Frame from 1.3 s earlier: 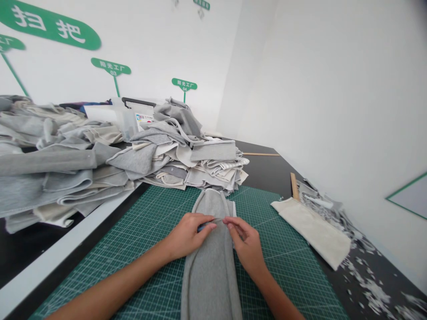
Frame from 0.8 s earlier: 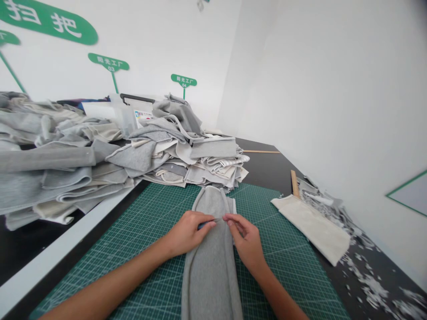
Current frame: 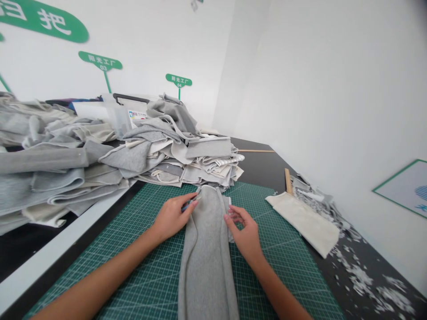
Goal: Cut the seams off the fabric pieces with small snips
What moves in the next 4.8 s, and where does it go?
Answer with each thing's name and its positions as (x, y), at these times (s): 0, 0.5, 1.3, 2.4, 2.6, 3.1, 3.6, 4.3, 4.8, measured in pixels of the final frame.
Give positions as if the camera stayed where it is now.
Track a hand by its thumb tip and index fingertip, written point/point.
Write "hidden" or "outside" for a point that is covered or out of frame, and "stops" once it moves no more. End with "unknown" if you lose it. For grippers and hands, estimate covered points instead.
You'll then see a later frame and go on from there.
small blue-handled snips: (191, 202) (196, 214) (200, 281) outside outside (190, 283) (189, 276) (185, 303) (175, 281)
long grey fabric strip with curled edges: (207, 249) (215, 259) (205, 281) (207, 275) (207, 274) (209, 266) stops
left hand: (198, 203)/(198, 195) (198, 219)/(196, 211) (208, 293)/(216, 268) outside outside (190, 289)/(206, 275) (187, 282)/(202, 271) outside/(204, 302) (176, 285)/(189, 278)
right hand: (227, 216)/(228, 208) (232, 217)/(231, 207) outside outside outside outside (410, 297)/(388, 282) outside outside

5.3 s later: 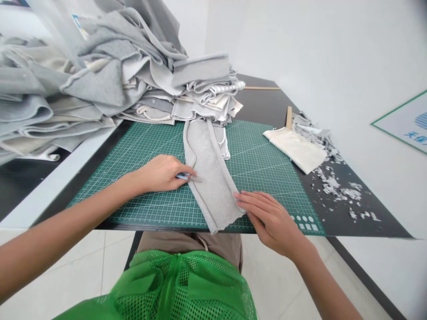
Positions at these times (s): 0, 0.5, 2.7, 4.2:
small blue-handled snips: (187, 177) (196, 156) stops
left hand: (186, 179)/(195, 176) (196, 161)/(202, 161) (189, 159)/(199, 156) (189, 158)/(199, 157)
right hand: (251, 214)/(235, 205) (223, 169)/(217, 166) unknown

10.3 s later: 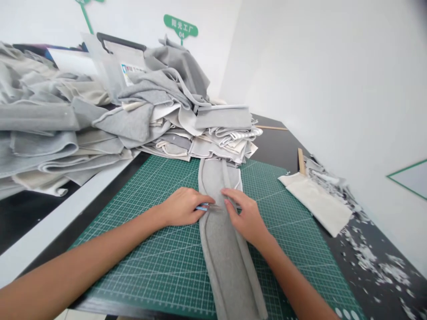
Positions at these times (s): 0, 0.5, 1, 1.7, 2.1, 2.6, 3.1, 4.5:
small blue-handled snips: (207, 208) (205, 208) (203, 206) (186, 199) (183, 196) (185, 198) (190, 191) (196, 187)
long grey fabric strip with curled edges: (222, 227) (223, 224) (223, 224) (222, 224) (222, 224) (214, 220) (215, 216) (219, 192)
left hand: (203, 208)/(215, 204) (201, 207)/(212, 206) (199, 208)/(199, 211) (186, 208)/(187, 205) (183, 202)/(175, 205) (183, 201)/(177, 205) (193, 193)/(186, 191) (203, 186)/(203, 182)
right hand: (229, 201)/(221, 193) (229, 208)/(219, 202) (233, 208)/(220, 203) (241, 206)/(231, 200) (246, 204)/(242, 201) (244, 201)/(242, 198) (237, 209)/(233, 197) (226, 172)/(223, 166)

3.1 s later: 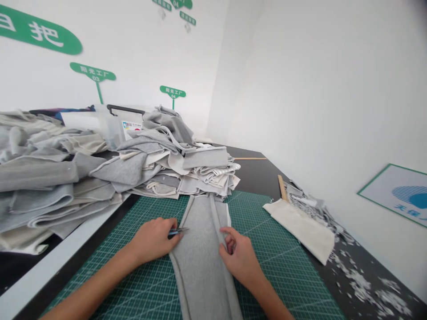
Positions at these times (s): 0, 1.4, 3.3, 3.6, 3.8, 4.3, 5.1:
small blue-handled snips: (177, 231) (182, 225) hidden hidden (199, 224) (199, 224) (210, 231)
long grey fabric strip with curled edges: (202, 256) (202, 230) (212, 233) (211, 240) (216, 235) (217, 241) (218, 246)
left hand: (181, 233)/(174, 232) (188, 224)/(189, 220) unknown
right hand: (224, 245)/(220, 232) (208, 208)/(207, 202) (217, 233)/(214, 221) (214, 243)/(214, 222) (215, 235)/(217, 218) (217, 231)/(207, 229) (222, 229)/(211, 239)

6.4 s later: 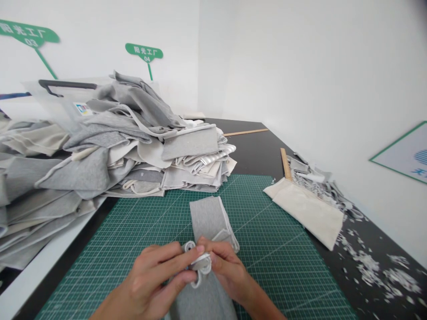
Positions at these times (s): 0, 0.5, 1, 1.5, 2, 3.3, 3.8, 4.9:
small blue-handled snips: (194, 261) (192, 267) (193, 270) (193, 267) (197, 263) (194, 269) (199, 268) (190, 270)
long grey fabric strip with curled edges: (204, 292) (204, 299) (205, 302) (206, 302) (205, 296) (207, 301) (208, 300) (202, 292)
right hand: (209, 257)/(205, 273) (209, 258)/(205, 270) (210, 256)/(202, 264) (210, 254)/(202, 265) (210, 254)/(197, 260) (208, 258)/(197, 263) (208, 260)/(199, 260) (210, 256)/(201, 252)

